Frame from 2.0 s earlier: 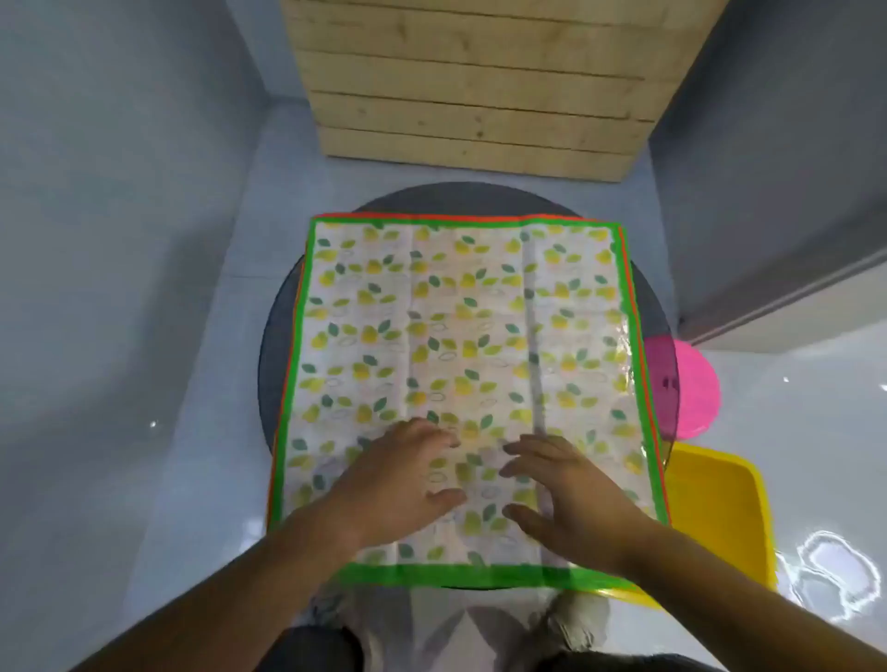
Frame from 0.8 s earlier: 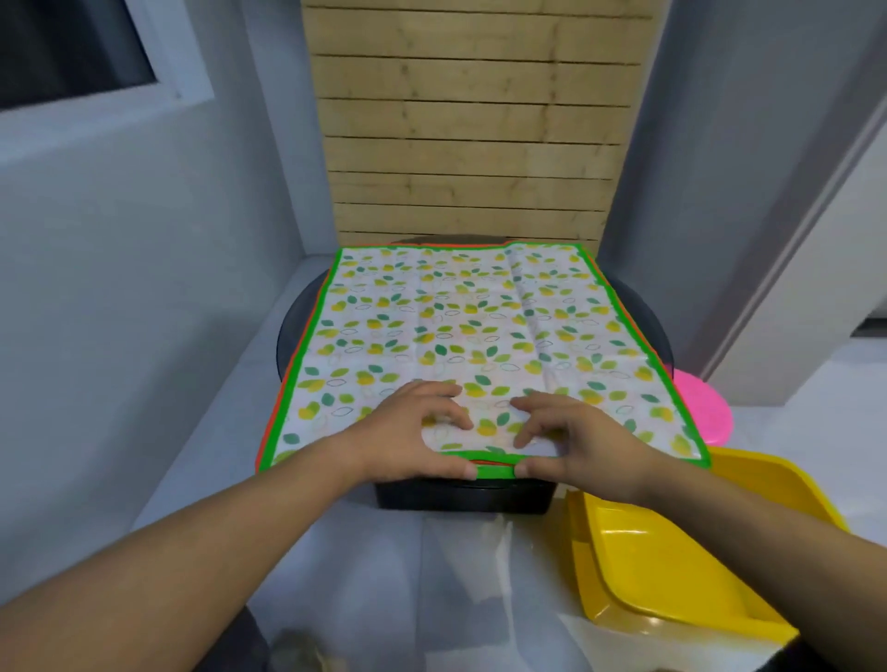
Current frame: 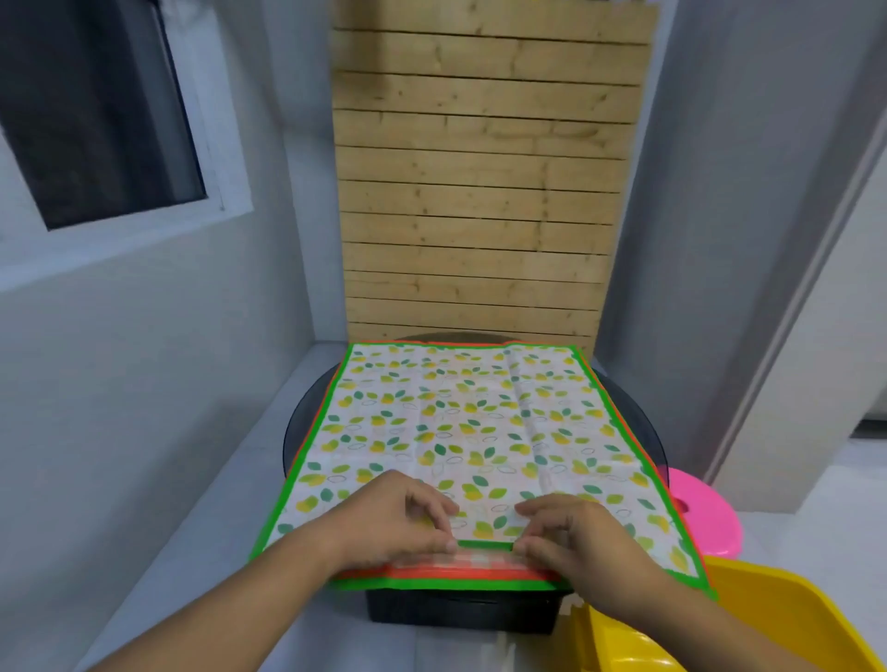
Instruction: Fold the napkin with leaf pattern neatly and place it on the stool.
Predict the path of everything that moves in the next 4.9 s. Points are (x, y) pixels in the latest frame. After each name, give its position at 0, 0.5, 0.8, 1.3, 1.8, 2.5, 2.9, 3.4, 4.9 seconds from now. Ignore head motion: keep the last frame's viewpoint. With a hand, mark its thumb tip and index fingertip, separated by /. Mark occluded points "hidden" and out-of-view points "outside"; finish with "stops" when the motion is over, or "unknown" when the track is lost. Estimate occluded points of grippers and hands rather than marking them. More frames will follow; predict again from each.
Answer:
leaf-pattern napkin with green trim: (471, 436) (468, 429) (477, 429) (472, 432) (474, 425) (467, 417) (467, 417) (467, 417) (485, 404)
left hand: (458, 552)/(451, 545) (452, 512)/(442, 519) (452, 377)/(442, 383) (443, 398)/(442, 404) (467, 420)/(458, 395) (471, 459)/(464, 427) (382, 446)/(350, 421) (476, 446)/(466, 413) (475, 410)/(467, 394)
right hand: (513, 545)/(520, 556) (534, 505)/(548, 512) (528, 385)/(538, 396) (506, 407)/(509, 412) (505, 408)/(507, 408) (487, 454)/(487, 429) (487, 466)/(485, 433) (536, 451)/(540, 421) (534, 334)/(538, 345)

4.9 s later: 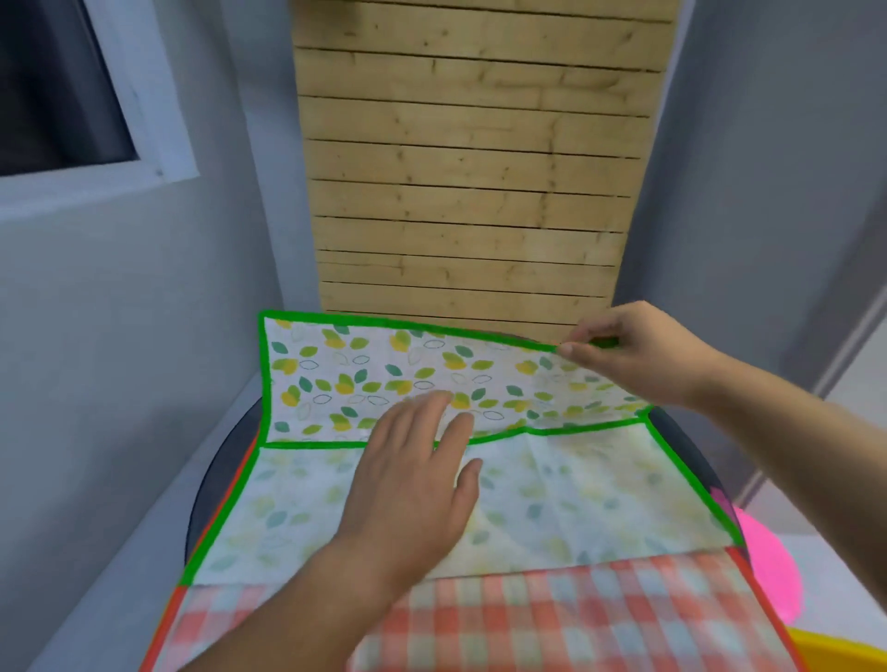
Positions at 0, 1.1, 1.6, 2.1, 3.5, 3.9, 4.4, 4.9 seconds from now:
leaf-pattern napkin with green trim: (485, 450) (473, 498) (470, 501) (470, 501) (471, 510) (465, 497) (469, 516) (469, 516)
left hand: (470, 464)/(458, 433) (469, 579)/(473, 506) (447, 484)/(454, 437) (339, 457)/(291, 426) (397, 452)/(388, 457) (415, 518)/(411, 511) outside/(455, 656) outside
right hand: (558, 347)/(564, 362) (561, 508)/(540, 504) (485, 482)/(486, 435) (486, 484)/(483, 436) (544, 486)/(537, 463) (519, 543)/(532, 584) outside/(533, 671) outside

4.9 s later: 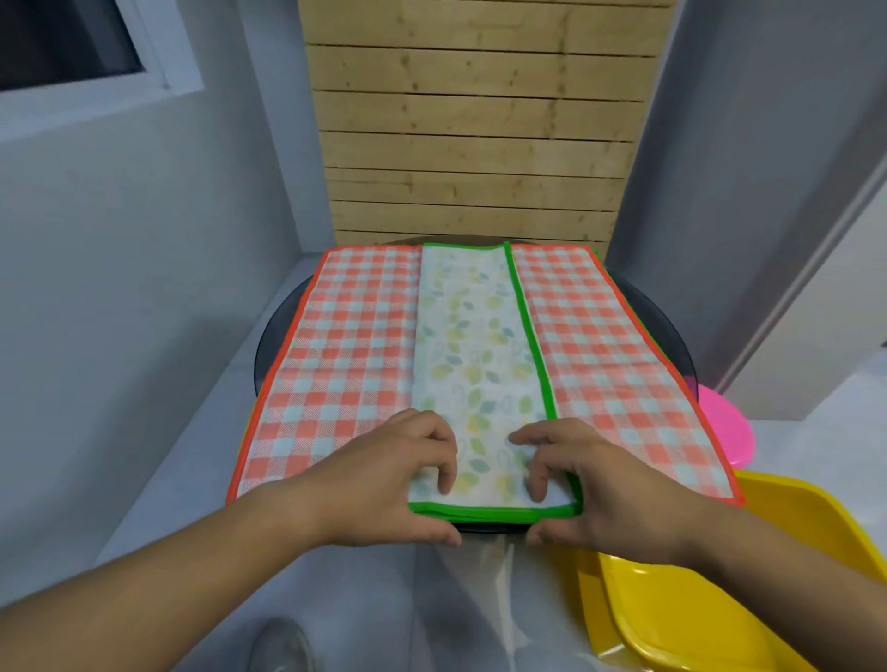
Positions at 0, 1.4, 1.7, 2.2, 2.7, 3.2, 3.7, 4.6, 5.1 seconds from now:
leaf-pattern napkin with green trim: (474, 360) (475, 340) (477, 323) (480, 315) (476, 316) stops
left hand: (465, 542)/(449, 491) (466, 446)/(456, 449) (456, 358)/(450, 373) (454, 315)/(420, 301) (437, 366)/(433, 350) (441, 378)/(433, 349) (479, 375)/(448, 356) (461, 394)/(453, 347) (450, 403)/(443, 391)
right hand: (524, 537)/(536, 501) (533, 475)/(525, 439) (542, 427)/(521, 388) (532, 345)/(531, 349) (534, 352)/(524, 356) (526, 359)/(520, 358) (475, 381)/(519, 359) (524, 384)/(525, 364) (528, 393)/(525, 391)

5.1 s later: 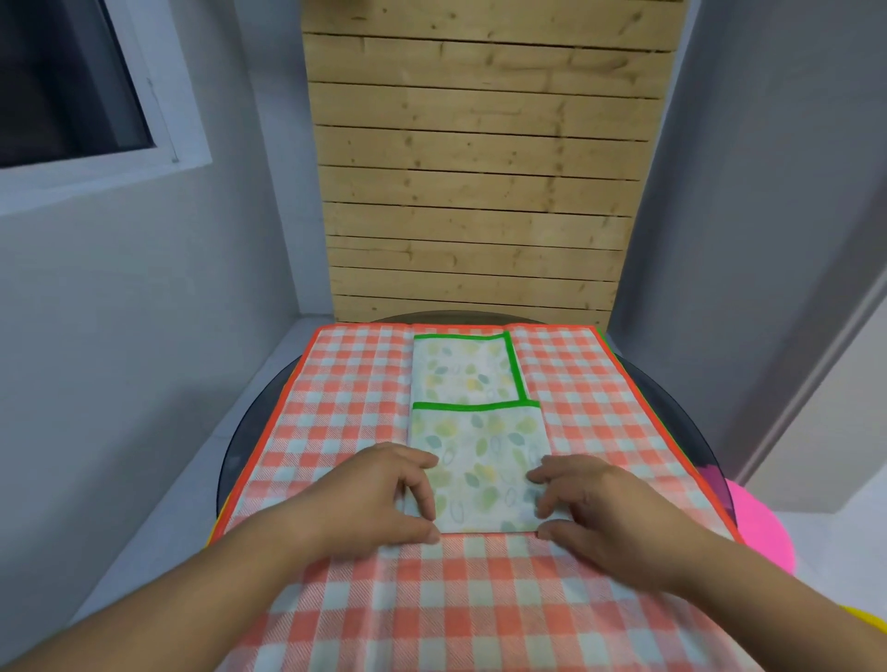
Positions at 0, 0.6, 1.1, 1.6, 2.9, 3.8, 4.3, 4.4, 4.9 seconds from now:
leaf-pattern napkin with green trim: (475, 432) (471, 423) (490, 442) (481, 425) (484, 437) (487, 435) (527, 444) (572, 442) outside
left hand: (443, 535)/(435, 518) (440, 490)/(435, 492) (429, 476)/(447, 448) (423, 456)/(419, 427) (426, 460)/(426, 424) (433, 424)/(424, 408) (478, 434)/(465, 401) (520, 434)/(507, 395) outside/(862, 488)
right hand: (536, 526)/(533, 519) (538, 502)/(531, 487) (581, 412)/(565, 423) (533, 461)/(549, 410) (534, 469)/(529, 438) (549, 417)/(557, 412) (604, 437)/(592, 401) (659, 444)/(639, 400) outside

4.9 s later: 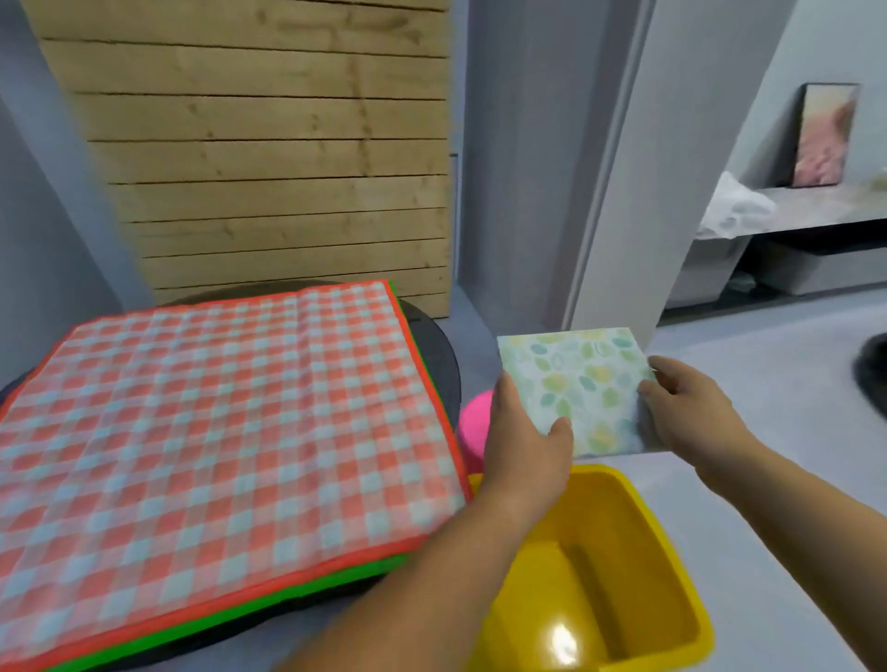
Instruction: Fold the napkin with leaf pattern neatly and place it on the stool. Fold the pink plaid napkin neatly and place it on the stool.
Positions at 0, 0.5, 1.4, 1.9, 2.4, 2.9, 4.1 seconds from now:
leaf-pattern napkin with green trim: (579, 391) (534, 421) (516, 412) (514, 420) stops
pink plaid napkin: (229, 423) (229, 423) (229, 423) (229, 423) (229, 423) (189, 432) (132, 379)
left hand: (560, 416)/(526, 368) (526, 438)/(493, 407) (525, 416)/(500, 404) (477, 404)/(461, 373) (87, 639)/(109, 591) (77, 655)/(89, 612) (25, 367)/(15, 386)
right hand: (651, 377)/(632, 360) (572, 403)/(562, 400) (565, 398)/(561, 397) (504, 360)/(487, 371) (163, 625)/(178, 582) (151, 626)/(163, 614) (178, 388)/(206, 412)

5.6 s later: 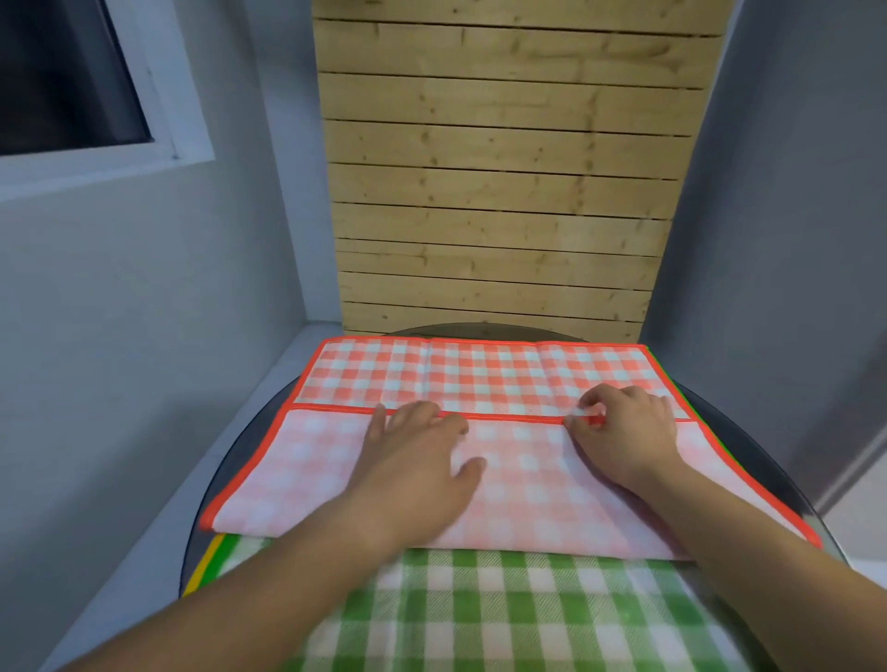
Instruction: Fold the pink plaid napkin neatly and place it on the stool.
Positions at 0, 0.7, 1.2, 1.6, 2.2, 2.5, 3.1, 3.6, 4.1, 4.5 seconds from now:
pink plaid napkin: (499, 436) (496, 444) (496, 444) (496, 444) (477, 440) (481, 444) (519, 443) (510, 494) (506, 493) (496, 489)
left hand: (480, 449)/(468, 418) (458, 520)/(433, 454) (481, 481)/(478, 442) (505, 493)/(483, 436) (489, 457)/(475, 426) (490, 453)/(476, 417) (506, 449)/(492, 392) (505, 574)/(510, 492) (491, 560)/(497, 496) (477, 508)/(476, 490)
right hand: (569, 407)/(581, 404) (511, 525)/(518, 463) (511, 527)/(518, 468) (650, 500)/(630, 491) (542, 348)/(551, 358) (538, 342)/(545, 330) (603, 345)/(611, 360) (616, 583)/(615, 589) (605, 559)/(618, 573) (501, 466)/(505, 418)

